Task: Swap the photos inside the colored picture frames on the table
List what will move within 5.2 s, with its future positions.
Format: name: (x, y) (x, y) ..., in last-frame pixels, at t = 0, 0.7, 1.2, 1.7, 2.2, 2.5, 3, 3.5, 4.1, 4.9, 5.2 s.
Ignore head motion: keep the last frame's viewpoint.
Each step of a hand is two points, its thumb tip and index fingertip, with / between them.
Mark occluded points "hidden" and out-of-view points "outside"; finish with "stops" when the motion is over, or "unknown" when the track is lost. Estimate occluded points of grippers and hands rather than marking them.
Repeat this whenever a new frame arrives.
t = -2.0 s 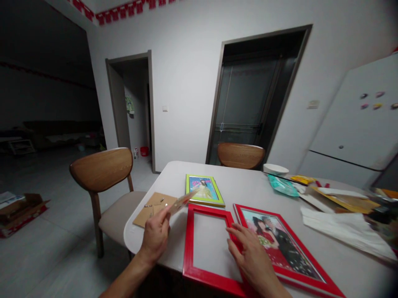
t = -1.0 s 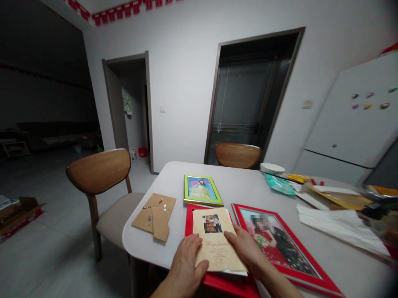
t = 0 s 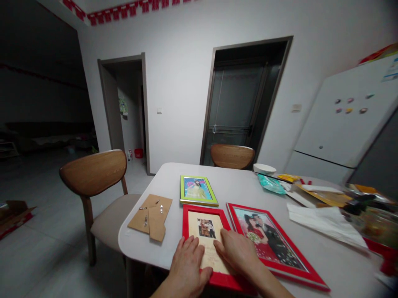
red picture frame: (213, 246) (213, 246) (213, 246) (213, 246) (213, 246) (205, 241) (205, 240) (205, 238) (204, 239) stops
brown frame backing board with stand: (151, 214) (161, 217) (163, 210) (209, 239) (207, 240) (206, 239) stops
left hand: (210, 272)/(208, 250) (156, 234)/(156, 225) (159, 232)/(157, 212) (205, 281)/(199, 242) (211, 283)/(205, 253) outside/(202, 264) (205, 293)/(201, 264) (203, 293)/(200, 258) (206, 289)/(201, 266) (209, 285)/(208, 268) (205, 282)/(202, 263)
right hand: (218, 239)/(222, 238) (167, 239)/(172, 225) (178, 222)/(175, 214) (227, 250)/(222, 242) (224, 258)/(219, 249) (216, 249)/(212, 246) (217, 234)/(214, 238) (217, 229)/(216, 229) (215, 251)/(204, 237) (214, 249)/(206, 237) (211, 249)/(206, 241)

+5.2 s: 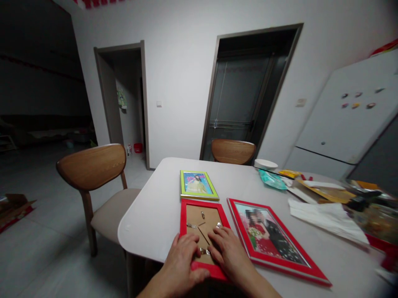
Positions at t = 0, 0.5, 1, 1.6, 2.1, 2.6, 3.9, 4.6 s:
left hand: (206, 277)/(203, 259) (202, 276)/(198, 249) (210, 281)/(199, 260) (202, 287)/(198, 258) (206, 283)/(199, 257) (204, 284)/(197, 262) stops
right hand: (212, 244)/(207, 236) (207, 248)/(202, 249) (209, 263)/(204, 270) (219, 230)/(215, 230) (223, 229)/(221, 233) (207, 218)/(204, 221) (203, 206)/(206, 209) (194, 225)/(193, 230)

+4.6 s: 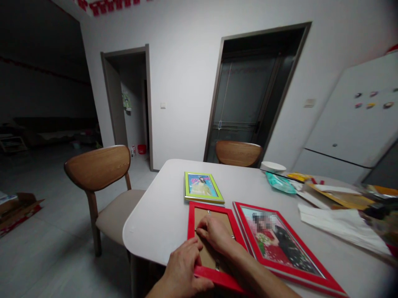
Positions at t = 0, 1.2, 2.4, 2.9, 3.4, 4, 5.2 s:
red picture frame: (218, 244) (218, 241) (210, 243) (232, 229) (255, 189) (252, 189) (282, 234)
purple wedding photo with cream back: hidden hidden (210, 241) (233, 226) (255, 188) (252, 189) (283, 232)
left hand: (209, 289)/(203, 267) (205, 276)/(201, 261) (190, 255)/(185, 234) (211, 235)/(204, 220) (247, 191)/(244, 188) (244, 201)/(240, 192) (263, 263)/(256, 234)
right hand: (200, 228)/(198, 233) (242, 238)/(237, 221) (231, 264)/(228, 242) (264, 247)/(256, 227) (278, 198)/(273, 193) (272, 198)/(269, 193) (326, 265)/(307, 244)

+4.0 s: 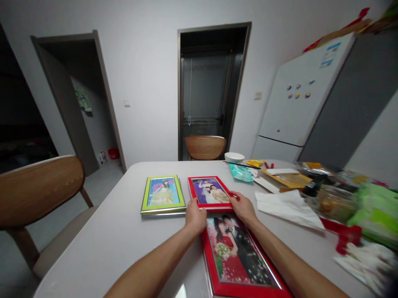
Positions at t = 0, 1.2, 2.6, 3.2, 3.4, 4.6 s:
red picture frame: (210, 192) (230, 242) (237, 239) stops
purple wedding photo with cream back: (210, 191) (230, 239) (236, 237) (239, 235) stops
lime green picture frame: (163, 194) (163, 194) (163, 194) (163, 194) (161, 194) (207, 274)
left hand: (203, 208)/(200, 197) (219, 292)/(212, 252) (226, 284)/(218, 246) (157, 224)/(152, 206) (146, 208)/(143, 202) outside
right hand: (230, 197)/(228, 191) (278, 271)/(261, 248) (281, 266)/(264, 254) (195, 231)/(189, 218) (169, 219)/(165, 204) unknown

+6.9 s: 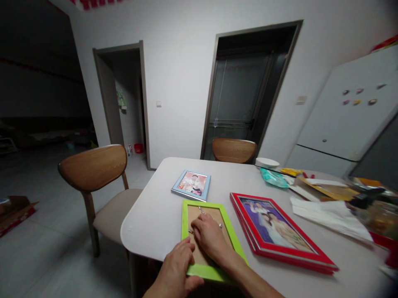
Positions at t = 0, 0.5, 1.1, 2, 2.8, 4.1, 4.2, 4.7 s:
light brown frame backing board with stand: (209, 234) (206, 236) (209, 233) (208, 232) (210, 231) (160, 222) (160, 224) (149, 220)
left hand: (197, 283)/(197, 263) (197, 281)/(196, 263) (194, 278)/(194, 260) (194, 277)/(195, 249) (195, 275)/(198, 250) (146, 220)/(143, 212) (148, 220)/(144, 209) (207, 272)/(206, 245)
right hand: (197, 227)/(194, 231) (203, 228)/(198, 228) (212, 257)/(205, 253) (202, 208)/(199, 208) (214, 240)/(207, 227) (223, 236)/(218, 227) (221, 237)/(215, 234) (230, 235)/(228, 214)

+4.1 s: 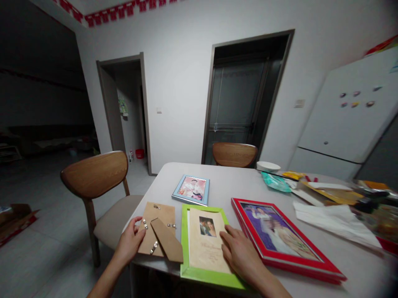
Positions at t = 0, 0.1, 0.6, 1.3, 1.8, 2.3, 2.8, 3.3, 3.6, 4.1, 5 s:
lime green picture frame: (210, 244) (209, 244) (210, 249) (207, 248) stops
blue photo of woman in yellow dress: (209, 240) (209, 240) (211, 244) (177, 233) (175, 240) (176, 240) (169, 216) (218, 240) (213, 245) (210, 246) (210, 247)
light brown frame backing board with stand: (159, 229) (159, 231) (147, 227) stops
left hand: (146, 227)/(143, 219) (148, 228)/(145, 216) (208, 282)/(206, 253) (166, 239)/(162, 218) (155, 260)/(156, 240) (162, 279)/(174, 248) (163, 227)/(164, 216) (182, 245)/(180, 230) (199, 284)/(200, 253) (206, 290)/(204, 261) outside/(205, 257)
right hand: (225, 243)/(220, 234) (223, 245)/(217, 241) (232, 242)/(229, 221) (230, 237)/(227, 217) (231, 245)/(227, 232) (203, 240)/(202, 223) (187, 220)/(187, 214) (228, 226)/(219, 218) (223, 230)/(214, 218) (221, 234)/(224, 237) (223, 236)/(219, 229)

